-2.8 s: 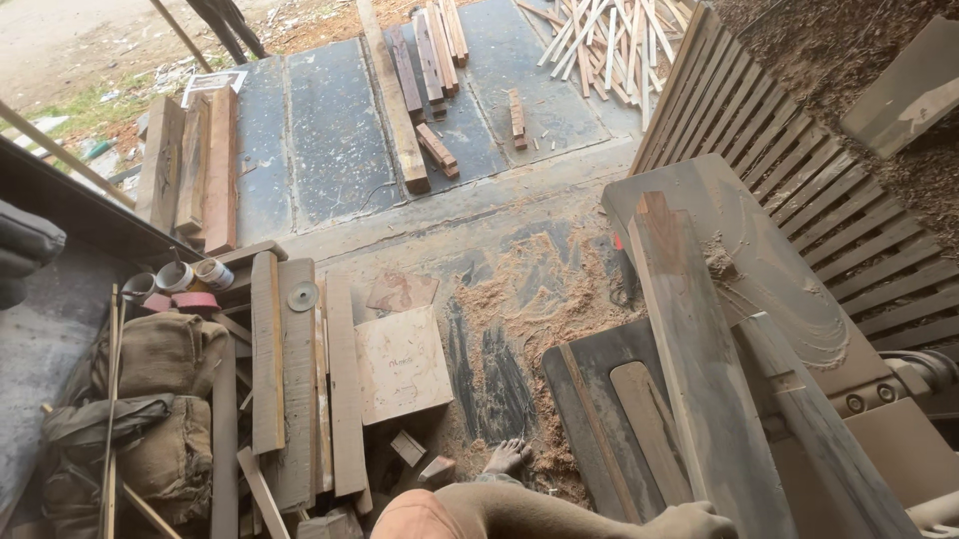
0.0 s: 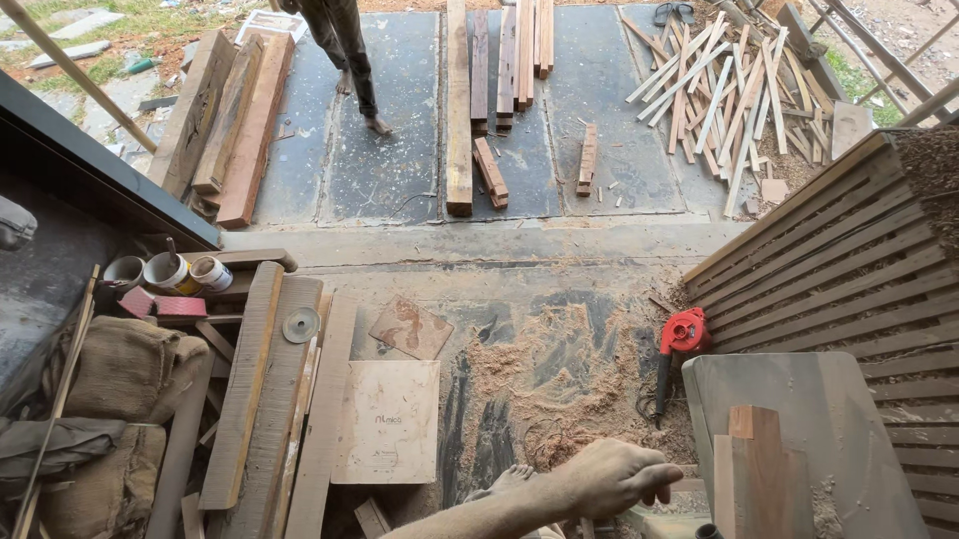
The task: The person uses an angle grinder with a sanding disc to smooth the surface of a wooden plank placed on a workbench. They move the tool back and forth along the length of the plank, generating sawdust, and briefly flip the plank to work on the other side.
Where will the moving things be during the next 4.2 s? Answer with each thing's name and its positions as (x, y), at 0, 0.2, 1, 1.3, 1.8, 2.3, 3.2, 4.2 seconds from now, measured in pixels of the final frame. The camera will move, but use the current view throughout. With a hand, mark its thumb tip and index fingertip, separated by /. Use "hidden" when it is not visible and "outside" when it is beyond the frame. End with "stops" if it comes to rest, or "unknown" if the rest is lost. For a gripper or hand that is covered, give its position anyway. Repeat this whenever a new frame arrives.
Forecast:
left hand: (672, 468)/(658, 495) (690, 534)/(671, 526) outside outside outside outside (830, 524)/(799, 532) outside

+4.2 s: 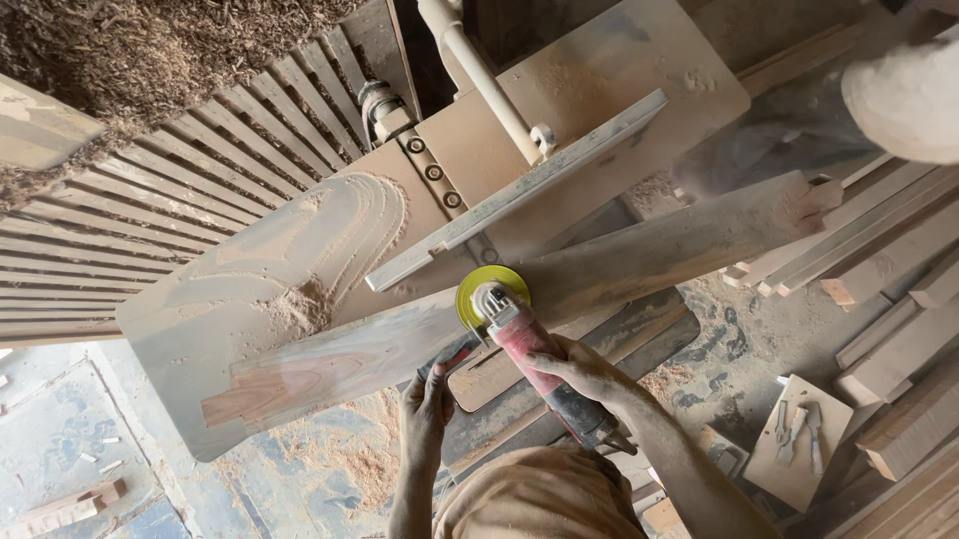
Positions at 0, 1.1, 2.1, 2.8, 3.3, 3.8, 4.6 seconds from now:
red angle grinder with yellow sanding disc: (529, 347) (591, 360) (282, 438) (361, 436) (450, 439) (341, 416) (318, 382)
left hand: (436, 367)/(453, 379) (503, 362)/(517, 358) (202, 490)/(230, 484) (287, 479)/(314, 457) (360, 464)/(383, 442) (261, 448)/(294, 435) (244, 408)/(274, 404)
right hand: (529, 359)/(528, 353) (595, 362)/(593, 371) (271, 462)/(304, 434) (350, 458)/(373, 443) (467, 443)/(477, 447) (336, 424)/(362, 420) (310, 394)/(343, 396)

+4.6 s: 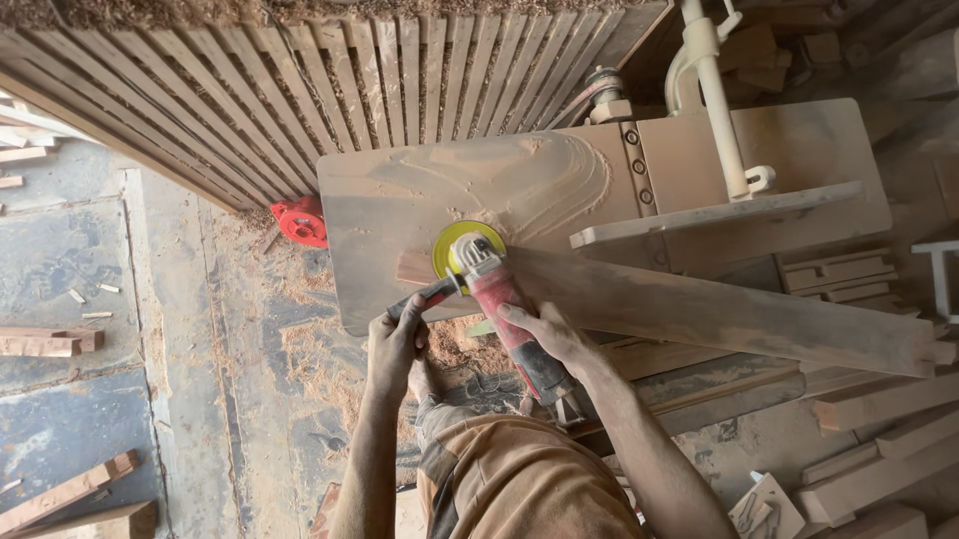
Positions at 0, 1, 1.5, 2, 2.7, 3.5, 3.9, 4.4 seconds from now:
red angle grinder with yellow sanding disc: (499, 302) (619, 340) (663, 361) (546, 382) (417, 342) (570, 391) (653, 421) (745, 460)
left hand: (418, 298)/(435, 306) (551, 308)/(558, 315) (603, 312)/(610, 321) (471, 368)/(484, 365) (322, 353)/(343, 369) (491, 374)/(499, 380) (576, 374)/(572, 378) (670, 426)/(672, 423)
right hand: (505, 311)/(505, 325) (638, 347)/(618, 352) (669, 357)/(649, 371) (552, 388)/(546, 391) (419, 360)/(428, 348) (578, 406)/(568, 375) (673, 472)/(661, 432) (747, 500)/(731, 464)

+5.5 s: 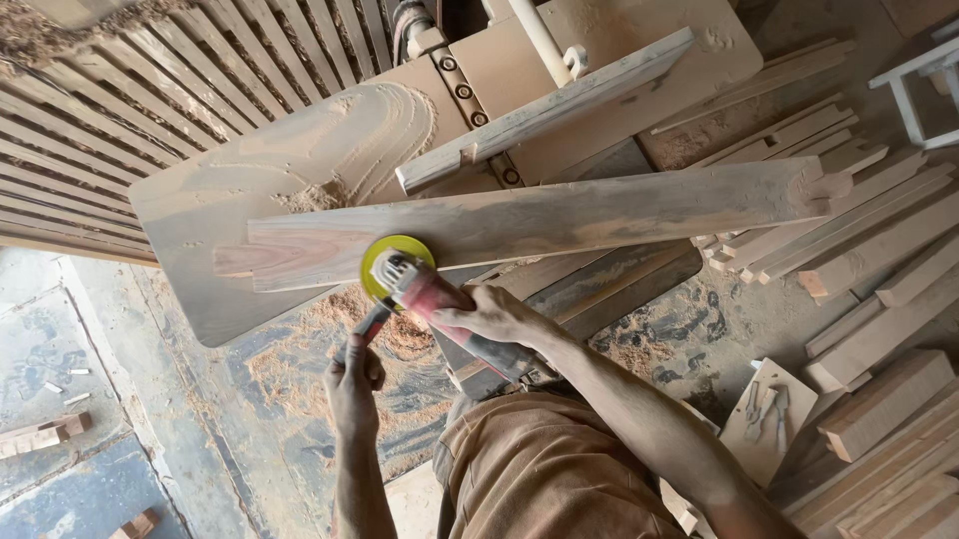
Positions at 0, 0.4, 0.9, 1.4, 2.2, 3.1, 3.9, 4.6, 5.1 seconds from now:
red angle grinder with yellow sanding disc: (441, 304) (578, 304) (677, 290) (771, 273) (884, 245) (798, 218) (708, 228) (580, 249) (498, 263)
left hand: (354, 339)/(375, 328) (498, 320)/(512, 342) (601, 288)/(609, 302) (712, 246)/(713, 252) (841, 194)/(827, 206) (764, 149)/(736, 174) (661, 161)/(645, 178) (520, 190)/(510, 216) (422, 212)/(412, 246)
right hand: (440, 319)/(456, 314) (582, 314)/(581, 318) (681, 297)/(670, 303) (773, 283)/(752, 294) (882, 248)/(848, 265) (821, 214)/(774, 232) (732, 220)/(692, 239) (591, 247)/(567, 265) (505, 260)/(488, 281)

